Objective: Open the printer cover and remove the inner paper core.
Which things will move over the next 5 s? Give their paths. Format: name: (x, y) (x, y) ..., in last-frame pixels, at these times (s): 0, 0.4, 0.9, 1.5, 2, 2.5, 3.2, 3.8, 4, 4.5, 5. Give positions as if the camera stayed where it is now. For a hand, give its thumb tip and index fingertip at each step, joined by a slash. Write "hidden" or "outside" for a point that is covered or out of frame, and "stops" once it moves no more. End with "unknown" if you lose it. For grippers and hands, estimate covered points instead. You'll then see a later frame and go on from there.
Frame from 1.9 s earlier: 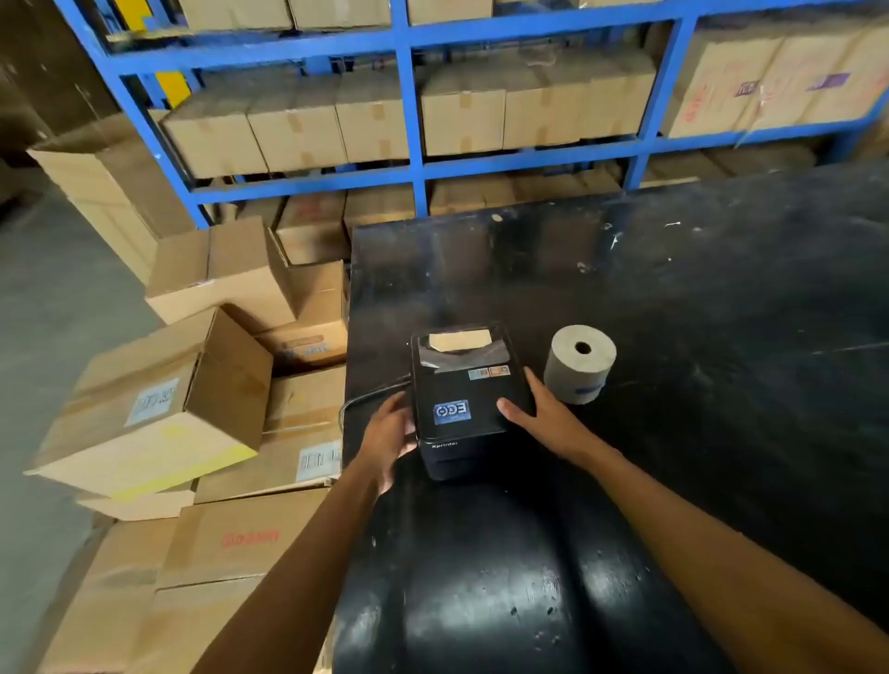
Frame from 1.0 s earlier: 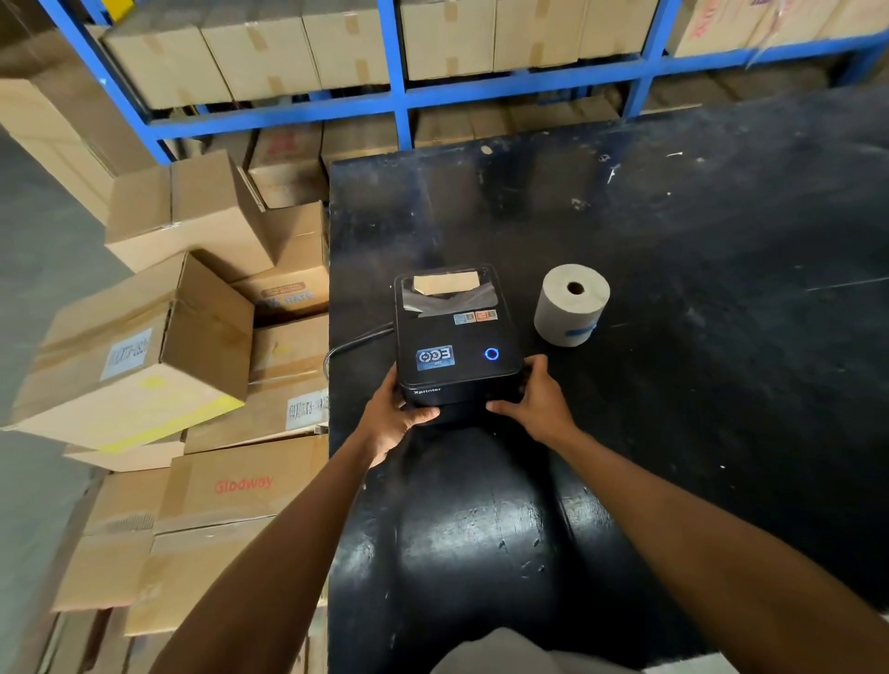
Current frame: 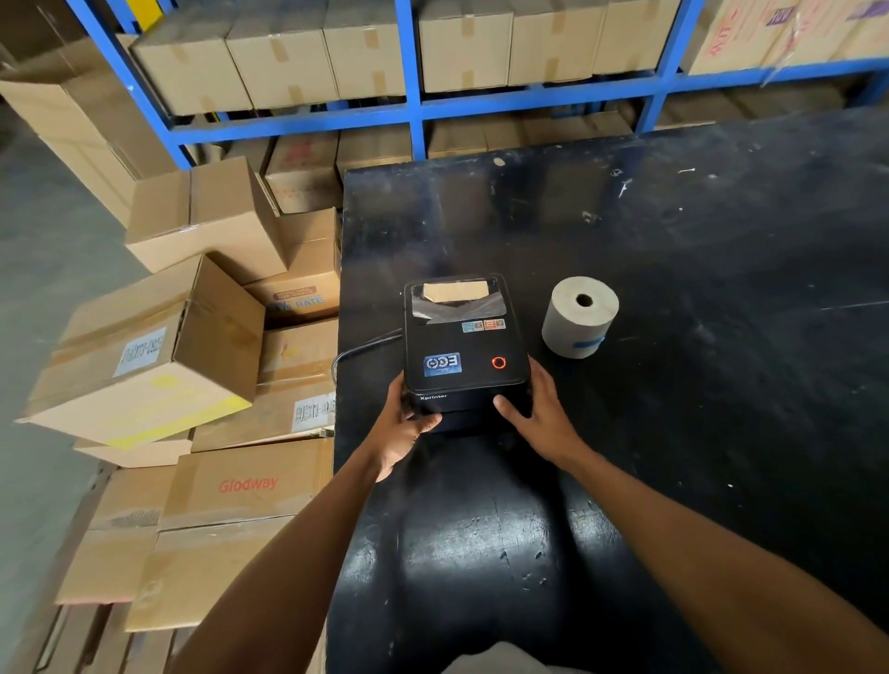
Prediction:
black printer cover: (463, 338) (462, 328) (451, 248) (449, 230) stops
brown cardboard core: hidden hidden (459, 325) (459, 325) (459, 325) (460, 340) (459, 341) (462, 340) (469, 329) (550, 362) (636, 425)
black roll spindle: hidden hidden hidden hidden hidden hidden hidden hidden (508, 336) (595, 362) (649, 430)
black spindle guide plate: hidden hidden hidden hidden hidden hidden hidden hidden (432, 316) (509, 367) (577, 473)
left hand: (438, 424)/(417, 378) (433, 422)/(414, 383) (438, 421)/(409, 355) (428, 359)/(410, 332) (425, 335)/(418, 320) (426, 337)/(426, 327) (425, 328)/(426, 321) (428, 319)/(428, 319) (428, 284)/(437, 315) (512, 371)/(502, 359) (581, 450)/(570, 450)
right hand: (493, 400)/(524, 355) (497, 373)/(520, 341) (508, 238)/(504, 250) (505, 299)/(495, 279) (500, 324)/(497, 313) (502, 337)/(484, 328) (498, 344)/(488, 339) (497, 355)/(487, 336) (511, 339)/(507, 326) (596, 351)/(588, 345) (687, 416)/(672, 414)

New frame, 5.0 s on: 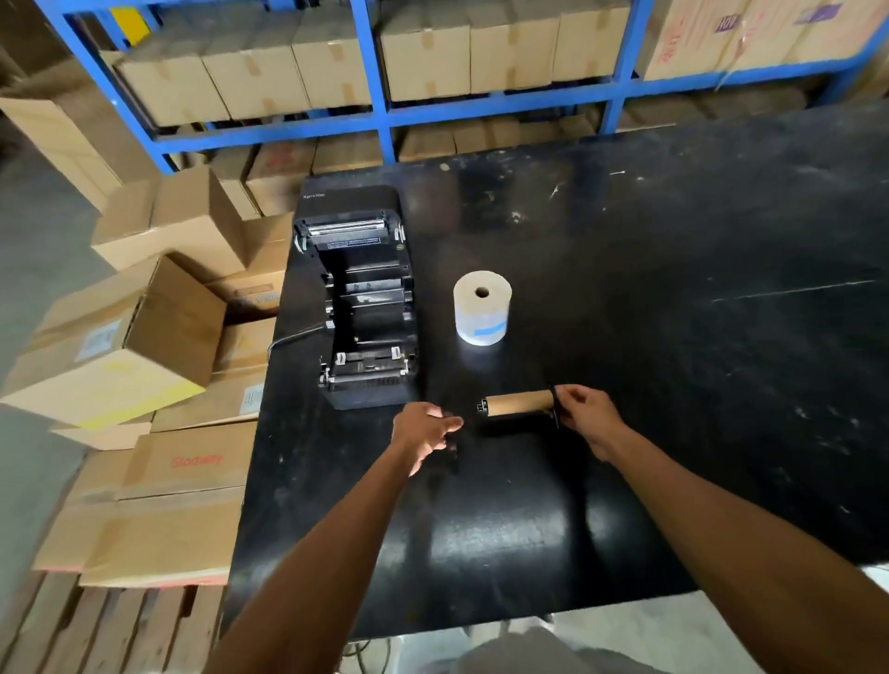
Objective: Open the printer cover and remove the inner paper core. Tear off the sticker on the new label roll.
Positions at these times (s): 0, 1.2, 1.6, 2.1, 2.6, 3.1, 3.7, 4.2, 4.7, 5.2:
brown cardboard core: (520, 403) (467, 424) (483, 421) (484, 430) stops
black roll spindle: (517, 404) (554, 434) (545, 437) stops
black spindle guide plate: (453, 442) hidden hidden hidden (461, 463) stops
white label roll: (482, 307) (482, 307) (482, 307) (482, 307) (486, 305) (486, 312) (510, 315) (504, 316) (506, 322) (495, 340)
blue sticker strip: (488, 329) (488, 329) (488, 329) (488, 329) (488, 329) (491, 338) (517, 307) (516, 309) (521, 320) (562, 359)
left hand: (460, 423)/(451, 423) (465, 433)/(455, 427) (494, 421)/(475, 429) (483, 391)/(464, 393) (498, 326)/(481, 298) (508, 320)/(480, 314) (508, 288)/(507, 311) (503, 291)/(498, 308) (507, 298)/(497, 317) (490, 313)/(483, 333)
right hand: (558, 393)/(550, 393) (591, 422)/(584, 423) (579, 419)/(574, 422) (580, 410)/(574, 419) (525, 346)/(522, 334) (517, 324)/(513, 316) (538, 283)/(533, 274) (522, 294)/(519, 283) (527, 301)/(526, 301) (569, 352)/(568, 349)

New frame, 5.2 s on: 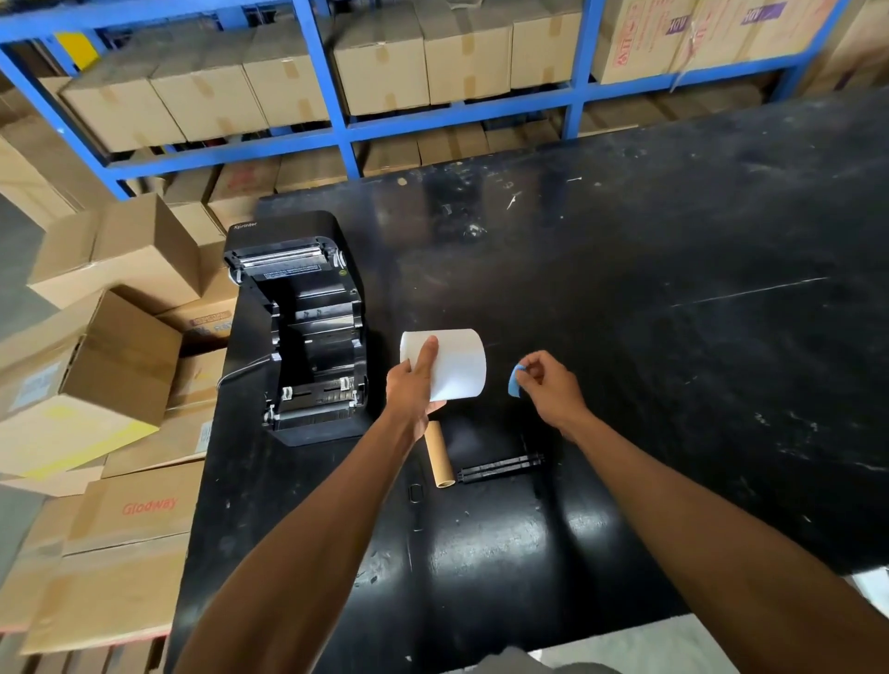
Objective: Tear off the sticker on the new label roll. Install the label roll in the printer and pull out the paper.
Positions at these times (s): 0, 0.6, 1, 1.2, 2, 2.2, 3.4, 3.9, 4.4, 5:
black roll spindle: (501, 467) (501, 467) (501, 467) (504, 467) (543, 425) (522, 394) (384, 372) (402, 361) (450, 342) (435, 366)
white label roll: (444, 364) (455, 379) (460, 381) (460, 386) (439, 399) (431, 396) (437, 369) (451, 363) (478, 355) (463, 373)
blue sticker strip: (515, 379) (538, 428) stops
left hand: (433, 339)/(432, 358) (442, 356)/(440, 376) (446, 360)/(445, 381) (446, 365)/(445, 385) (411, 383)/(419, 384) (403, 380)/(410, 381) (416, 347)/(390, 357) (439, 339)/(407, 349) (400, 377)/(396, 374) (418, 501)/(398, 475)
right hand: (520, 373)/(519, 370) (538, 426)/(538, 417) (552, 428)/(558, 438) (541, 449)/(542, 452) (575, 449)/(570, 438) (557, 416)/(549, 405) (475, 370)/(473, 362) (484, 325)/(470, 353) (509, 336)/(492, 353) (495, 350)/(474, 364)

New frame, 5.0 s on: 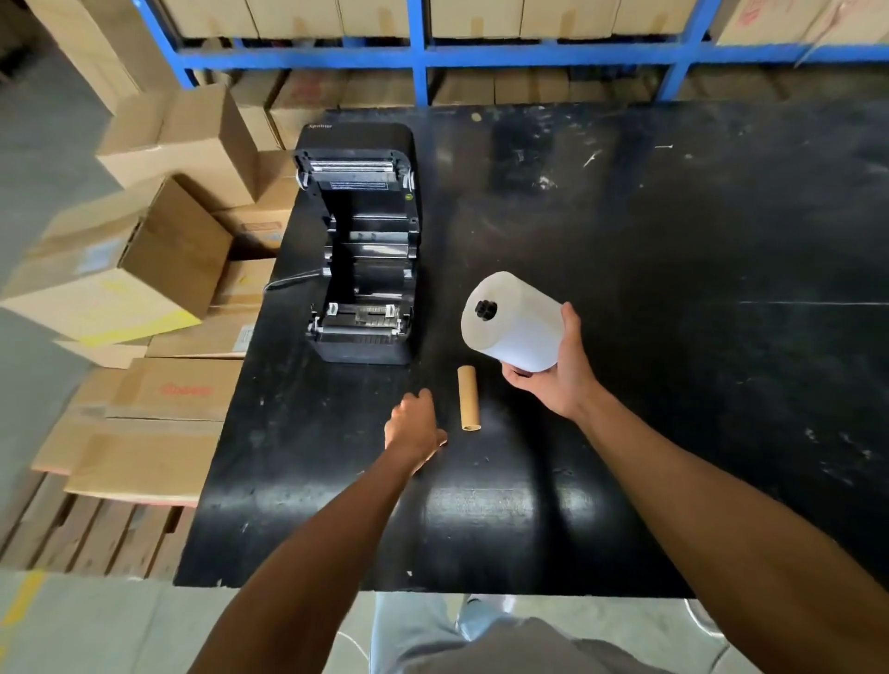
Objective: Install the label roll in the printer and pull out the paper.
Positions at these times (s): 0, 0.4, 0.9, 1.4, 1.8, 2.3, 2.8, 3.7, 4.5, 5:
black roll spindle: (486, 310) (454, 312) (400, 274) hidden hidden hidden hidden hidden hidden hidden
black spindle guide plate: (436, 439) (405, 397) (383, 272) (343, 257) hidden hidden hidden hidden hidden hidden
white label roll: (514, 322) (485, 323) (435, 284) (381, 270) (352, 261) (347, 248) (351, 258) (364, 261) stops
left hand: (441, 437)/(425, 410) (394, 399)/(397, 396) (376, 266)/(371, 262) (332, 257)/(342, 251) (306, 254)/(332, 258) (325, 232)/(336, 251) (327, 247)/(335, 253) (339, 261)/(341, 253) (341, 265)/(335, 257) (336, 271)/(326, 269)
right hand: (553, 304)/(525, 316) (521, 302)/(501, 318) (467, 256)/(453, 282) (413, 247)/(403, 275) (375, 229)/(394, 259) (361, 217)/(387, 239) (371, 238)/(388, 250) (383, 255)/(403, 254) (388, 270)/(406, 275) (381, 274)/(393, 275)

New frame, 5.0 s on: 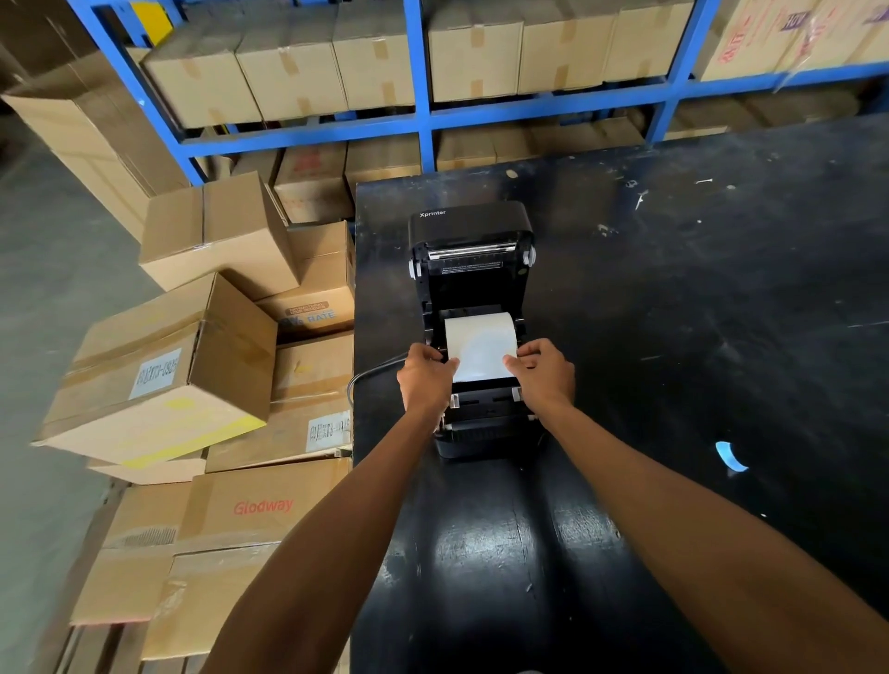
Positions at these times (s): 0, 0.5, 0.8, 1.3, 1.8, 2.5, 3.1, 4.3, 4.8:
left hand: (452, 359)/(440, 357) (454, 372)/(446, 370) (455, 375)/(448, 373) (459, 378)/(451, 382) stops
right hand: (506, 356)/(517, 354) (512, 365)/(514, 367) (512, 370)/(514, 369) (515, 375)/(514, 375) (519, 373)/(517, 378) (518, 372)/(517, 377) (519, 374)/(518, 380) (523, 388)/(514, 395) (518, 383)/(516, 386)

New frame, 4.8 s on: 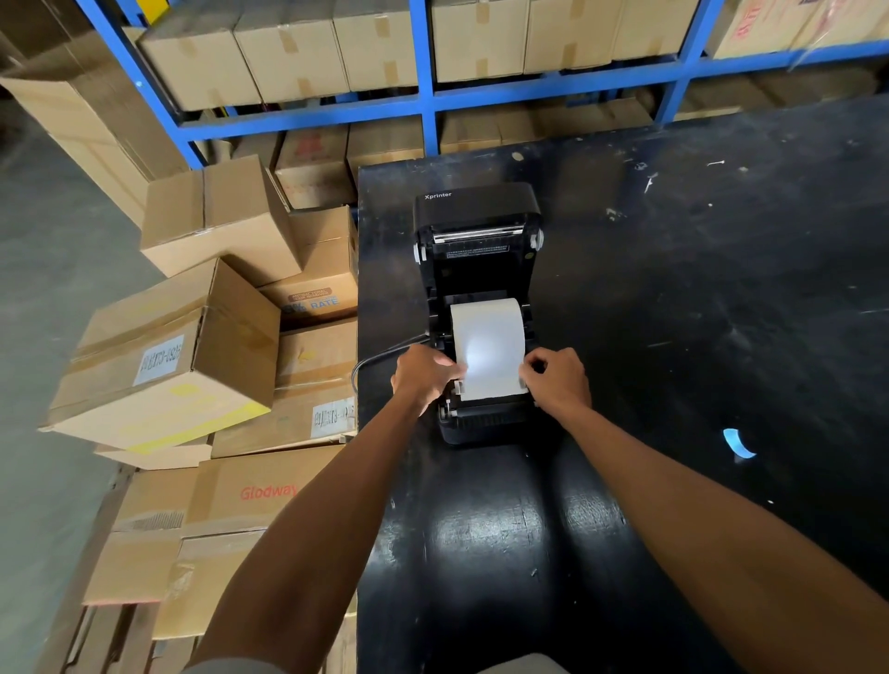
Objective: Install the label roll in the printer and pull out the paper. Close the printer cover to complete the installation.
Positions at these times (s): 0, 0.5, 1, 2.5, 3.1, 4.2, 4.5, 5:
black printer cover: (478, 233) (478, 233) (478, 233) (478, 233) (478, 233) (476, 236) (490, 286) (489, 348)
left hand: (464, 369)/(455, 370) (460, 373)/(459, 377) (457, 378)/(460, 385) (471, 443)/(480, 442) (472, 463)/(482, 462) (403, 207)/(430, 218) (420, 267)/(440, 275) (447, 379)/(429, 344)
right hand: (524, 370)/(522, 372) (525, 367)/(523, 374) (514, 409)/(504, 388) (532, 443)/(520, 437) (532, 462)/(522, 455) (551, 202)/(542, 223) (554, 255)/(551, 280) (546, 354)/(554, 335)

